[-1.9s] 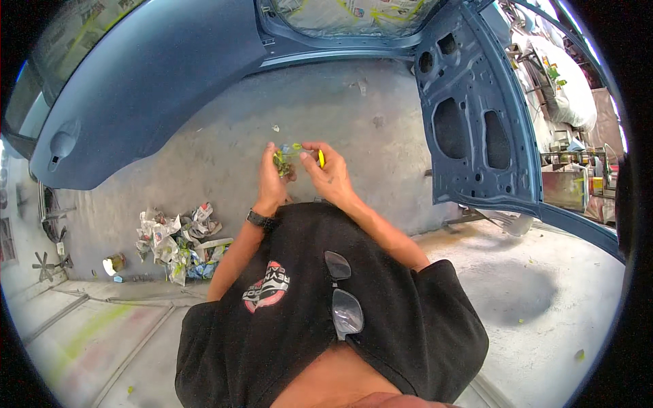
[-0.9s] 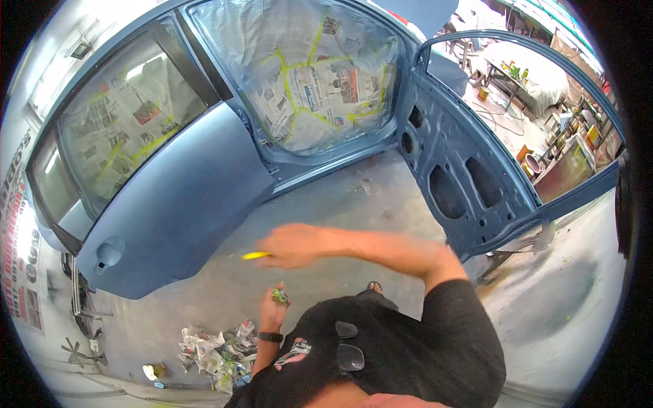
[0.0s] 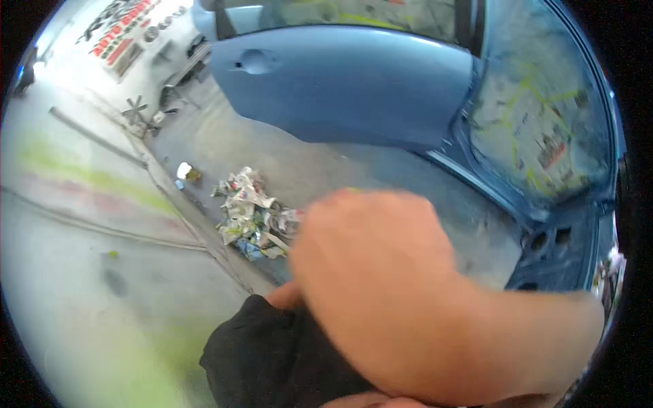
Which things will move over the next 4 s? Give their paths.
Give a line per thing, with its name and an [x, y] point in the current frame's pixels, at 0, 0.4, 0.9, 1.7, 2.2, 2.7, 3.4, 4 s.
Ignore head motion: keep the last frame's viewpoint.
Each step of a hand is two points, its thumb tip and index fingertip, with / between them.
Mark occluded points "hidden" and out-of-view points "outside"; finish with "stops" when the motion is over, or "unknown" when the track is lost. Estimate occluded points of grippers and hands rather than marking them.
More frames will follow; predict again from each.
yellow utility knife: hidden hidden [403, 217] [424, 221] [434, 226] [428, 227] [431, 235] [421, 239]
crumpled wad of masking tape: [374, 228] [370, 228] [380, 227] [396, 226] [404, 226] [408, 229] hidden hidden
left hand: [348, 240]/[350, 246] [373, 214]/[377, 223] [367, 194]/[401, 209] [394, 217]/[396, 216] [397, 229]/[399, 229] [408, 221]/[416, 219] [398, 231]/[399, 224] [407, 249]/[415, 234]
right hand: [288, 330]/[269, 315] [311, 266]/[291, 247] [392, 227]/[403, 215] [412, 227]/[412, 229] [428, 222]/[421, 231] [420, 228]/[415, 232] [424, 240]/[424, 242] [412, 243]/[409, 256]

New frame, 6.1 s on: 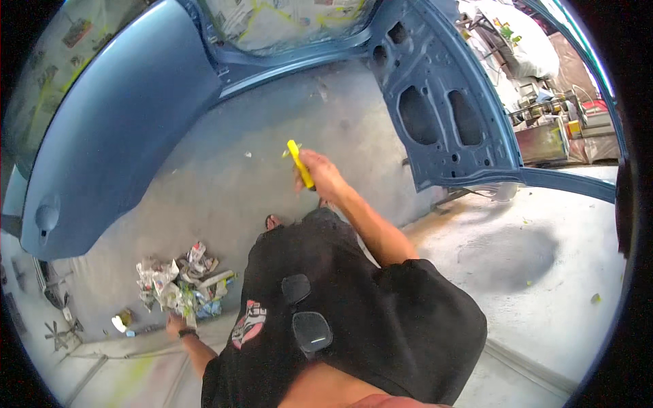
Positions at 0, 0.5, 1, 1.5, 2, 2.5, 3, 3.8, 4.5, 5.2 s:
yellow utility knife: [301, 165] [283, 177] [353, 197] [367, 225] hidden hidden hidden hidden hidden hidden
small strip of yellow-green tape: [286, 153] [259, 182] [281, 182] [285, 180] [303, 170] [304, 164] [304, 165] [303, 149] [267, 180] [268, 179]
left hand: [167, 312]/[171, 315] [259, 193]/[252, 175] [266, 169]/[272, 163] [280, 163]/[283, 165] [294, 158]/[297, 159] [298, 152]/[300, 154] [297, 152]/[299, 156] [305, 149]/[304, 152] [262, 171]/[262, 171] [258, 176]/[257, 174]
right hand: [299, 154]/[292, 164] [292, 153]/[265, 181] [352, 185]/[342, 190] [365, 227]/[362, 229] [385, 190]/[382, 195] [397, 160]/[390, 166] [447, 156]/[435, 156] [535, 256]/[534, 243] [560, 220]/[549, 205] [567, 208]/[554, 201]

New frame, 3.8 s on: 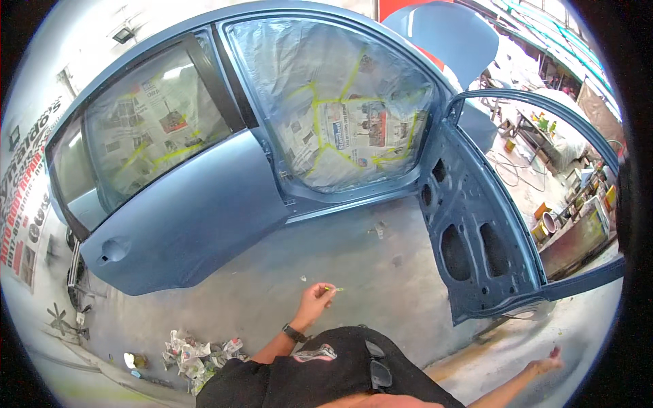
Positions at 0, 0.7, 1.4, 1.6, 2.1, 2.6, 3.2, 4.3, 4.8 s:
small strip of yellow-green tape: [333, 289] [301, 307] [302, 307] [309, 297] [316, 308] [307, 310] [220, 261] [133, 257] [134, 255]
blue front car door: [495, 214] [495, 214] [495, 214] [495, 214] [495, 214] [481, 209] [404, 205] [353, 140] [363, 138]
blue rear car door with window: [175, 194] [175, 194] [175, 194] [175, 194] [175, 194] [175, 194] [175, 194] [176, 210] [185, 208]
left hand: [334, 289]/[334, 290] [298, 300]/[298, 300] [294, 303]/[294, 301] [301, 298]/[302, 300] [307, 306]/[306, 308] [300, 299]/[301, 301] [214, 256]/[216, 255] [125, 258]/[121, 257] [126, 255]/[125, 254]
right hand: [559, 361]/[561, 347] [584, 314]/[574, 304] [593, 297]/[582, 295] [590, 299]/[582, 295] [592, 295]/[590, 285] [579, 281]/[569, 278] [453, 245]/[448, 234] [260, 132]/[267, 128] [273, 127]/[280, 127]

